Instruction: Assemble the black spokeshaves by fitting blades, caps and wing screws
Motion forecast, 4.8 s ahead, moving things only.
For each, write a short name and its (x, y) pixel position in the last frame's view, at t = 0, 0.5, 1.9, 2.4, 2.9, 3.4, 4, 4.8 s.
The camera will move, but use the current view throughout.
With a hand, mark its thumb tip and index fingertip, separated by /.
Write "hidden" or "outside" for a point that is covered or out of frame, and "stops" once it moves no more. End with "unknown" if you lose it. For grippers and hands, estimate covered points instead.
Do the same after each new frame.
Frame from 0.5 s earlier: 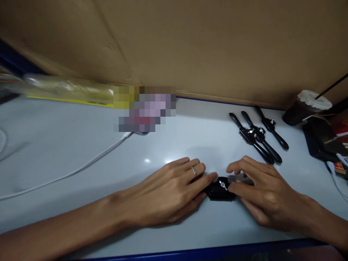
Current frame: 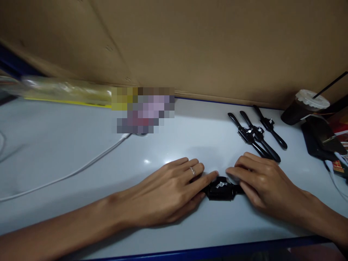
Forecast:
left hand: (202, 187)/(217, 176) (202, 186)/(213, 179) (201, 185)/(205, 188) (200, 187)/(204, 188) (202, 187)/(206, 186) (202, 187)/(212, 179) (203, 186)/(209, 184) (201, 187)/(208, 184)
right hand: (240, 174)/(229, 178) (242, 187)/(227, 185) (244, 186)/(236, 191) (243, 186)/(225, 179) (243, 185)/(225, 179) (243, 185)/(224, 179) (243, 186)/(227, 183) (244, 186)/(236, 190)

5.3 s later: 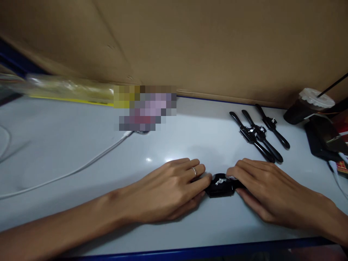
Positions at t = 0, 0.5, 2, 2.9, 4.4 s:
right hand: (247, 186)/(232, 186) (254, 187)/(226, 188) (259, 190)/(216, 177) (261, 188)/(217, 178) (254, 189)/(217, 178)

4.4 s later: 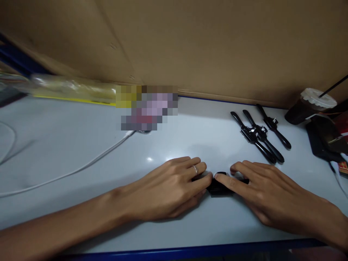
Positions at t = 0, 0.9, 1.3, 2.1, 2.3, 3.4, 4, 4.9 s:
black spokeshave with wing screw: (220, 186) (225, 196) (225, 196) (223, 194) (224, 194) (224, 193) (221, 190) (213, 146)
left hand: (202, 184)/(207, 184) (201, 180)/(216, 180) (202, 179)/(217, 179) (210, 192)/(209, 189) (207, 189)/(206, 193) (205, 189)/(204, 196) (202, 187)/(205, 189) (205, 165)/(214, 135)
right hand: (255, 189)/(217, 177) (230, 192)/(223, 189) (229, 193)/(225, 187) (231, 186)/(225, 188) (230, 187)/(224, 187) (227, 190)/(223, 190) (227, 186)/(225, 177) (258, 124)/(258, 121)

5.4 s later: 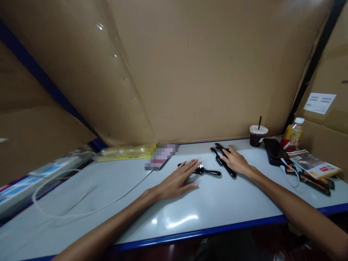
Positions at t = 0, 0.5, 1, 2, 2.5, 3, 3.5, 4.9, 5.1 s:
black spokeshave with wing screw: (200, 170) (206, 170) (209, 169) (195, 159) (199, 154) (203, 150) (205, 153) stops
black spokeshave with wing screw: (221, 160) (214, 166) (219, 167) (208, 153) (211, 150) (213, 148) (210, 147) stops
black spokeshave with wing screw: (226, 154) (216, 160) (225, 162) (217, 150) (219, 147) stops
black spokeshave with wing screw: (230, 153) (222, 156) hidden hidden (229, 173) (213, 171) (214, 169) (203, 172) (202, 171)
left hand: (196, 184)/(201, 162) (211, 179)/(215, 155) (220, 178)/(224, 158) (211, 157)/(210, 151) unknown
right hand: (222, 158)/(222, 151) (214, 160)/(214, 154) unknown

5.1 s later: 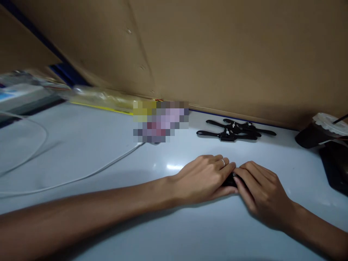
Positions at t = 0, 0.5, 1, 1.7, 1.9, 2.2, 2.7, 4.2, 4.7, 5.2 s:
right hand: (239, 178)/(234, 183) (239, 179)/(232, 181) (240, 179)/(234, 182) (240, 179)/(233, 180) (245, 177)/(231, 178) (248, 178)/(234, 184) (241, 177)/(237, 179) (249, 182)/(237, 182) (248, 185)/(235, 183) (249, 185)/(232, 183)

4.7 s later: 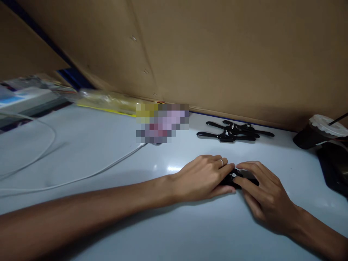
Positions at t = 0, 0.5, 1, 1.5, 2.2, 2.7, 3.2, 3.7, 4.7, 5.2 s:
left hand: (238, 191)/(230, 172) (239, 189)/(231, 171) (236, 191)/(231, 170) (236, 191)/(231, 170) (236, 191)/(232, 169) (238, 196)/(230, 177) (238, 193)/(229, 181) stops
right hand: (246, 184)/(233, 182) (246, 184)/(230, 181) (247, 182)/(232, 173) (249, 180)/(236, 174) (248, 181)/(236, 176) (240, 183)/(233, 176) (244, 183)/(237, 187) (246, 180)/(240, 184) (243, 184)/(237, 183) (244, 187)/(235, 180)

